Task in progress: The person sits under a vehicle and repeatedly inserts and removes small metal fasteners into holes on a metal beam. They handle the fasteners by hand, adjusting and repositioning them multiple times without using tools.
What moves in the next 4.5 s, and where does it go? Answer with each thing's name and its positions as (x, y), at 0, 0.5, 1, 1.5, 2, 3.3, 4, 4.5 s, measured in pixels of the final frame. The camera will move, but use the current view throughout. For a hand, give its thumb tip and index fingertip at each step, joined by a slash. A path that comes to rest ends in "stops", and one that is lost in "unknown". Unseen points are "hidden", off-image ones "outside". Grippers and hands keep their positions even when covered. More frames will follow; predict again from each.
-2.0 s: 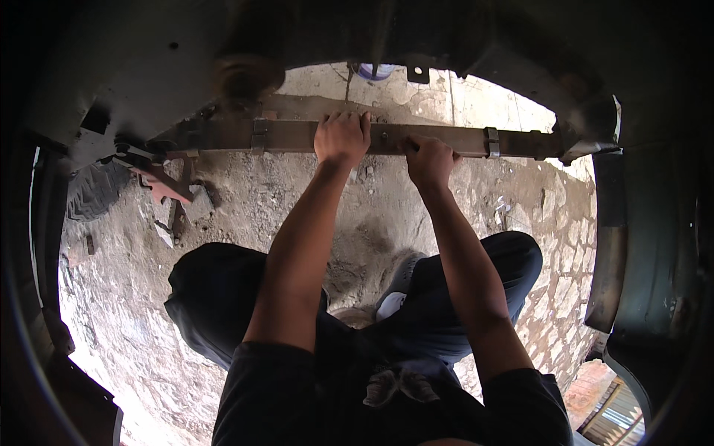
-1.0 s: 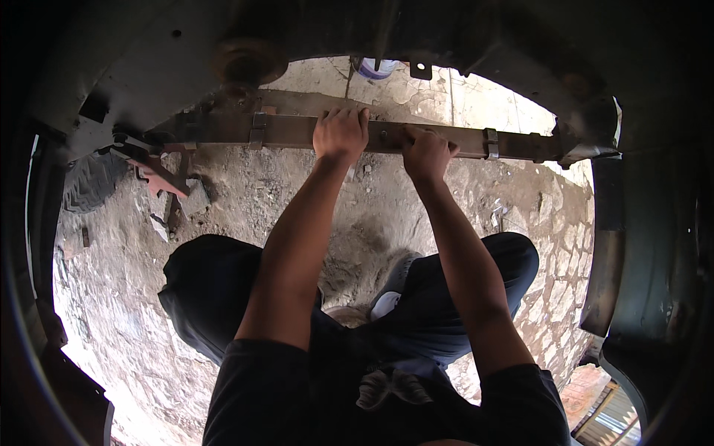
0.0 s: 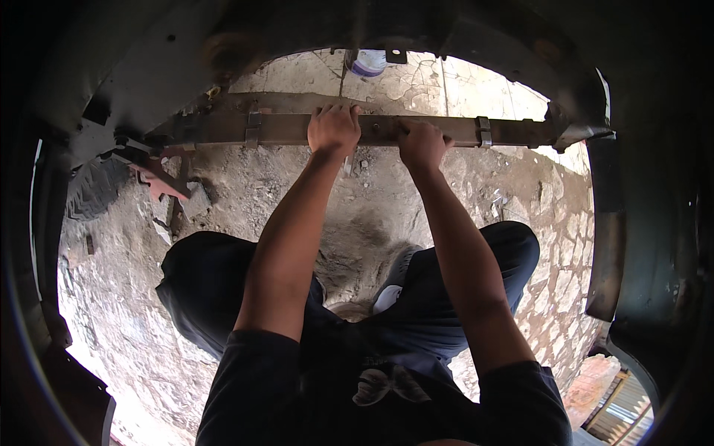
small dark folded piece, like sandpaper: (402, 130) (402, 124) (402, 119) (398, 111) (401, 117) (388, 172) (410, 157) (406, 114)
left hand: (355, 107)/(347, 115) (356, 109)/(345, 114) (359, 109)/(351, 115) (359, 107)/(350, 113) (359, 107)/(351, 113) (386, 163)/(377, 162) (381, 165)/(383, 166) (372, 173)/(383, 169)
right hand: (396, 127)/(398, 127) (401, 125)/(400, 120) (400, 121)/(402, 119) (403, 115)/(403, 115) (400, 119)/(402, 118) (402, 157)/(397, 160) (401, 147)/(402, 145) (398, 115)/(400, 107)

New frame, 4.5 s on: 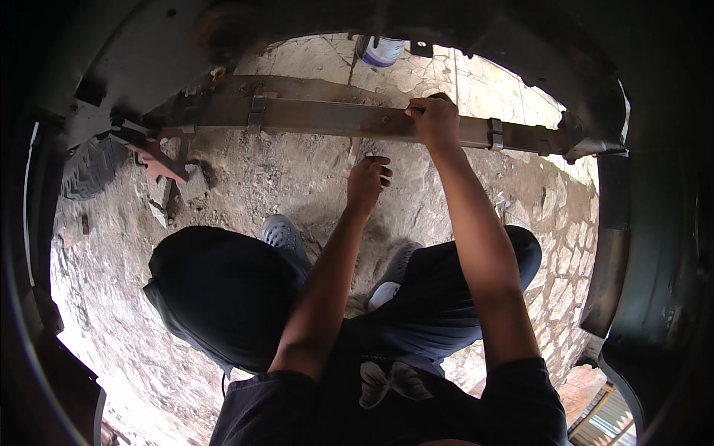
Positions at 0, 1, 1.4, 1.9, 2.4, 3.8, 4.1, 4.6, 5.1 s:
small dark folded piece, like sandpaper: (415, 108) (409, 106) (402, 113) (404, 122) (403, 108) (407, 114) (409, 107) (401, 123) (403, 139)
left hand: (376, 166)/(387, 163) (375, 172)/(386, 168) (376, 127)/(378, 121) (366, 108)/(362, 104) (354, 121)/(343, 91) (357, 134)/(342, 101) stops
right hand: (407, 108)/(410, 101) (399, 111)/(404, 107) (402, 114)/(406, 110) (401, 118)/(405, 116) (398, 114)/(405, 110) (402, 117)/(407, 114) (404, 110)/(407, 109) (398, 118)/(403, 117) (397, 136)/(402, 133)

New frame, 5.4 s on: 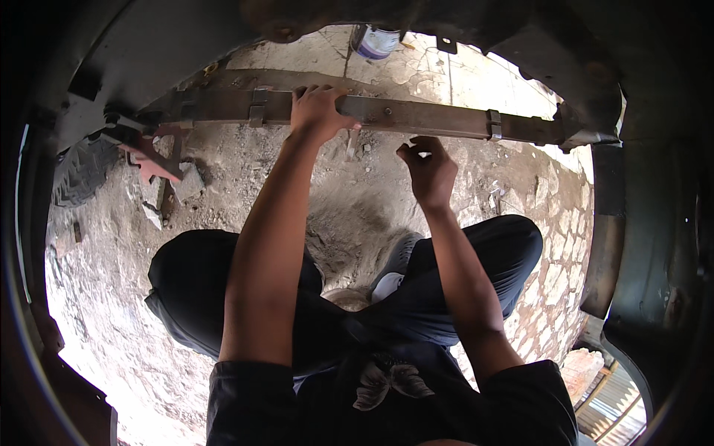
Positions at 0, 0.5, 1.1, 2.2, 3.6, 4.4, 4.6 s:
small dark folded piece, like sandpaper: (415, 149) (360, 151) (329, 147) (369, 162) (394, 127) (398, 128) (373, 125)
left hand: (356, 126)/(342, 91) (335, 122)/(343, 111) (332, 127)/(333, 128) (355, 154)/(363, 157) (333, 161)/(347, 160) (314, 171)/(326, 173) (317, 169)/(330, 171)
right hand: (403, 152)/(414, 143) (366, 145)/(359, 144) (342, 125)/(334, 119) (374, 154)/(374, 147) (390, 119)/(387, 131) (387, 119)/(383, 140) (373, 116)/(369, 135)

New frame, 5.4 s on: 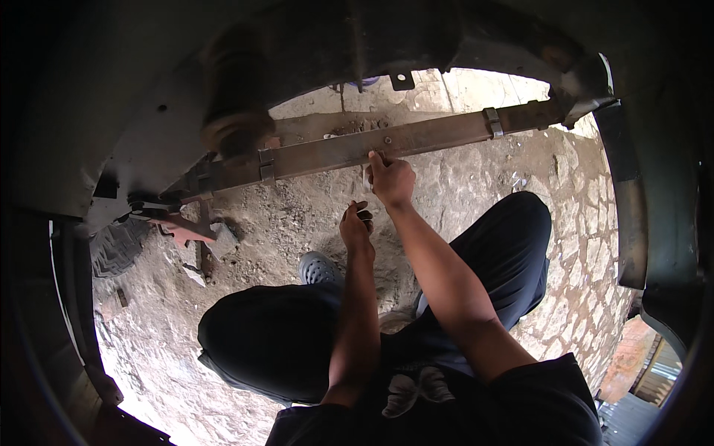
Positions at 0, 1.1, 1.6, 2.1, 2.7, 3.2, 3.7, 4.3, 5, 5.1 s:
small dark folded piece, like sandpaper: (379, 158) (410, 151) (415, 152) (418, 149) (395, 153) (392, 154) (389, 155) (377, 158) (398, 150) (383, 158)
left hand: (351, 202)/(365, 203) (360, 205)/(374, 203) (355, 207)/(368, 201) (350, 205)/(382, 199) (353, 207)/(384, 201) (339, 213)/(368, 203) (335, 213)/(364, 202) (332, 215)/(361, 204) (330, 219)/(359, 205) (328, 218)/(357, 203)
right hand: (375, 151)/(375, 166) (406, 145)/(400, 163) (405, 148)/(400, 164) (412, 145)/(409, 161) (394, 148)/(398, 159) (389, 151)/(393, 158) (390, 150)/(393, 156) (377, 151)/(380, 156) (387, 148)/(391, 151) (380, 149)/(385, 151)

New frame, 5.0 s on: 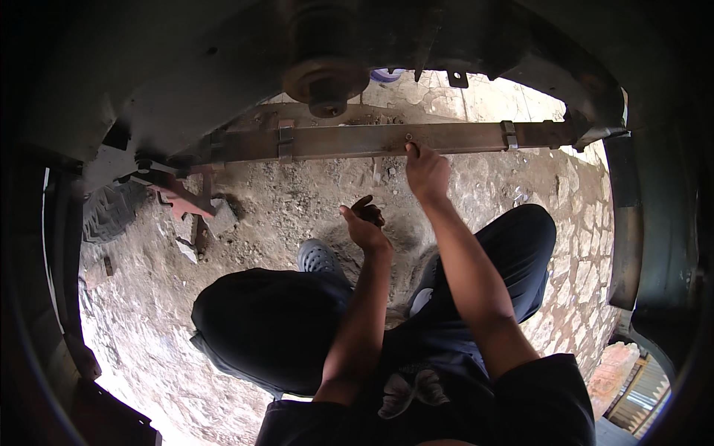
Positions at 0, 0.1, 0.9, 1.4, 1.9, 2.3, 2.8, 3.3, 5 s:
small dark folded piece, like sandpaper: (414, 147) (398, 153) (408, 145) (408, 140) (400, 143) (412, 145) (398, 139) (409, 139) (390, 151)
right hand: (404, 143)/(406, 147) (397, 144)/(400, 147) (397, 144)/(399, 151) (401, 136)/(409, 143) (392, 141)/(401, 146) (399, 142)/(403, 147) (389, 140)/(396, 143) (396, 140)/(402, 144) (383, 150)/(392, 152)

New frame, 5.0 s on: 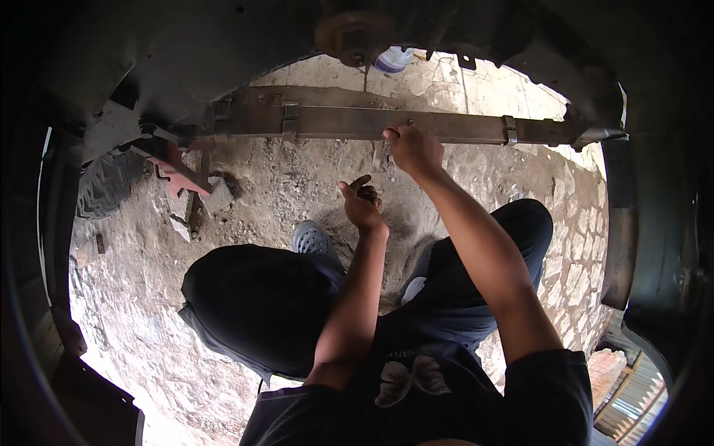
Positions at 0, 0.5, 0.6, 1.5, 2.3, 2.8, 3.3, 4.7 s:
small dark folded piece, like sandpaper: (394, 133) (400, 123) (396, 121) (394, 124) (393, 123) (393, 122) (406, 148) (451, 88)
left hand: (338, 182)/(368, 174) (335, 178)/(365, 170) (335, 178)/(365, 170) (335, 180)/(365, 172) (336, 179)/(366, 172) (337, 179)/(367, 172) (337, 178)/(363, 174) (389, 159)/(398, 164)
right hand: (387, 130)/(396, 134) (394, 122)/(402, 130) (393, 119)/(401, 128) (390, 119)/(396, 121) (387, 122)/(394, 124) (387, 120)/(396, 124) (403, 148)/(406, 150) (445, 92)/(451, 90)

